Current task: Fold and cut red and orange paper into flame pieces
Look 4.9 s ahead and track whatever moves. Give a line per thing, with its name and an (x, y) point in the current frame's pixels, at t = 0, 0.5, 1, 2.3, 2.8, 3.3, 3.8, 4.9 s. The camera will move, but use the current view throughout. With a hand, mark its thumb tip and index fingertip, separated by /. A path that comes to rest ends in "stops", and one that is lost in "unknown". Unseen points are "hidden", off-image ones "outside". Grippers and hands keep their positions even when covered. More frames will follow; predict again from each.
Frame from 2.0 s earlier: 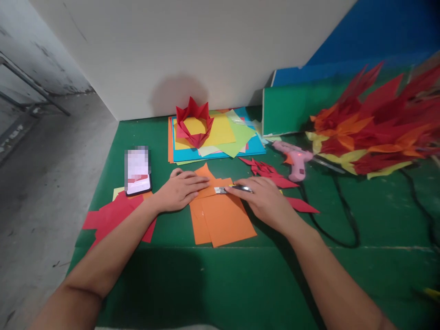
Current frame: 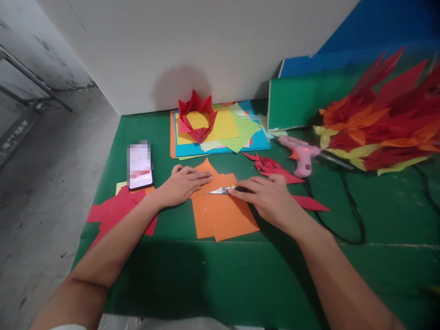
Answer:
yellow utility knife: (240, 190) (241, 189) (236, 192) (240, 169) (248, 169) stops
orange paper folded into a triangle: (206, 173) (206, 173) (206, 173) (205, 180) (201, 179) (201, 179) (195, 170) (180, 150)
orange paper strip: hidden hidden hidden hidden (178, 181) (150, 215) hidden (143, 216)
orange paper sheet: (230, 214) (230, 214) (230, 214) (230, 214) (230, 214) (230, 214) (225, 214) (222, 208)
left hand: (200, 183)/(212, 177) (195, 181)/(213, 178) (196, 181)/(213, 178) (194, 178)/(206, 176) (177, 177)/(181, 175) (157, 200)/(161, 199) (187, 185)/(190, 168) (205, 201)/(207, 180)
right hand: (255, 189)/(230, 192) (249, 187)/(227, 190) (244, 191)/(222, 192) (252, 176)/(237, 166) (248, 213)/(237, 183) (249, 191)/(233, 187) (221, 214)/(212, 190) (222, 203)/(214, 184)

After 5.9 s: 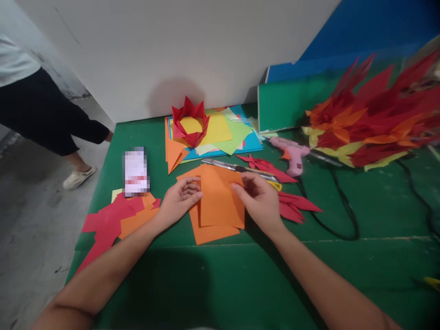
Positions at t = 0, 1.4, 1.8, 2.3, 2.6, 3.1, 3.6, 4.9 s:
orange paper sheet: (222, 197) (218, 207) (217, 201) (218, 202) (224, 215) (221, 216) (221, 218) (223, 223)
left hand: (203, 194)/(199, 183) (210, 195)/(201, 193) (211, 198)/(199, 190) (211, 199)/(200, 193) (216, 207)/(202, 201) (215, 208)/(203, 203) (213, 206)/(219, 208) (213, 211)/(223, 209)
right hand: (233, 183)/(236, 179) (212, 202)/(213, 205) (215, 195)/(220, 199) (214, 194)/(223, 200) (218, 194)/(215, 192) (218, 193)/(218, 195) (220, 191)/(224, 196) (221, 190)/(229, 197)

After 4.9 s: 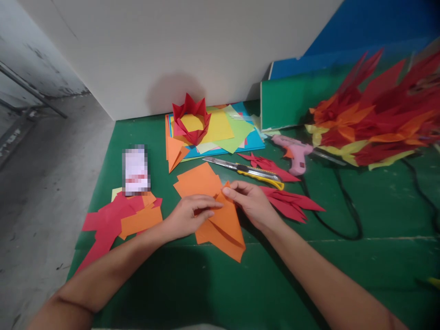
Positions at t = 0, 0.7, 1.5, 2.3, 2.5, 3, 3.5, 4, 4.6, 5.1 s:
orange paper sheet: (224, 223) (225, 223) (221, 226) (223, 230) (218, 232) (213, 235) (213, 237) (215, 233) (219, 226) (221, 223)
left hand: (214, 211)/(224, 208) (219, 212)/(223, 210) (213, 210)/(223, 207) (212, 217)/(229, 205) (220, 214)/(226, 209) (218, 212)/(227, 210) (218, 213)/(226, 207) (215, 209)/(225, 201) (216, 206)/(223, 189) (218, 210)/(221, 187)
right hand: (223, 189)/(231, 196) (221, 191)/(228, 196) (222, 191)/(226, 195) (221, 191)/(225, 197) (220, 194)/(225, 199) (226, 187)/(228, 194) (219, 196)/(223, 204) (222, 189)/(222, 197) (216, 198)/(219, 207) (215, 199)/(222, 210)

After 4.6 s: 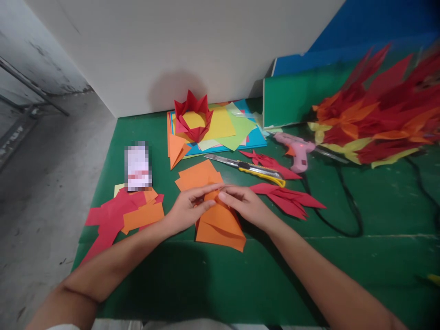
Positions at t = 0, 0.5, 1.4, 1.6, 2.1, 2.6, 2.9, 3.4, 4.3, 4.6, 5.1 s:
orange paper sheet: (220, 222) (222, 219) (221, 218) (219, 205) (206, 192) (214, 187) (214, 186) (211, 202) (211, 200) stops
left hand: (217, 202)/(224, 186) (219, 206)/(222, 183) (220, 211)/(224, 183) (215, 204)/(218, 175) (198, 181)/(194, 155) (201, 182)/(190, 154) (192, 176)/(190, 169) (194, 182)/(201, 185) (204, 192)/(207, 183) stops
right hand: (217, 194)/(220, 204) (216, 195)/(223, 206) (217, 196)/(228, 206) (219, 194)/(229, 205) (223, 190)/(232, 202) (226, 191)/(223, 181) (229, 195)/(227, 192) (219, 213)/(207, 214) (224, 216)/(217, 216) (226, 215)/(217, 215) (225, 209)/(220, 211)

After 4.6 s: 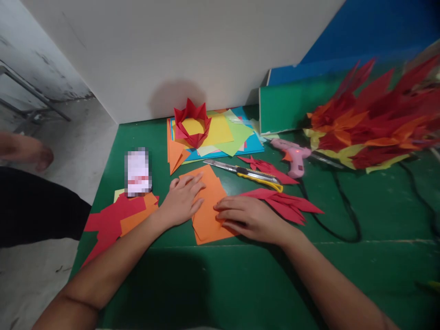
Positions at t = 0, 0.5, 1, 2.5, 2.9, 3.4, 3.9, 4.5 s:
orange paper sheet: (210, 205) (208, 203) (204, 195) stops
left hand: (202, 197)/(205, 189) (205, 199)/(205, 187) (200, 198)/(211, 193) (199, 200)/(210, 199) stops
right hand: (225, 221)/(216, 221) (224, 214)/(219, 216) (219, 204)/(219, 204) (230, 205)/(214, 206) (226, 206)/(214, 207) (234, 204)/(219, 205) (228, 206)/(217, 206) (216, 213)/(203, 212)

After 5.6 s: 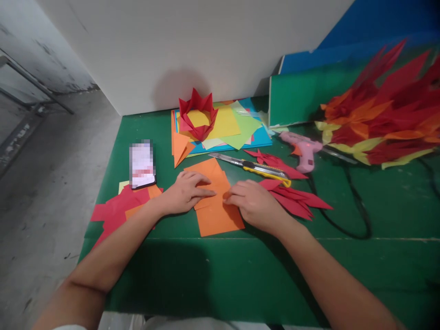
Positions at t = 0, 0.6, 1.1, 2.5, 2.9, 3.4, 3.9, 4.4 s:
yellow utility knife: (250, 166) (248, 166) (246, 172) (245, 187) (244, 188) (246, 189) (244, 189) (241, 191)
left hand: (203, 192)/(215, 195) (212, 206)/(216, 189) (208, 203)/(210, 196) (194, 185)/(206, 181) (195, 184)/(206, 182) (191, 183)/(206, 182) stops
right hand: (234, 196)/(225, 203) (251, 171)/(243, 159) (260, 175)/(243, 164) (256, 192)/(231, 186) (256, 194)/(227, 189) (258, 192)/(230, 190) (254, 194)/(226, 190) (251, 196)/(222, 192)

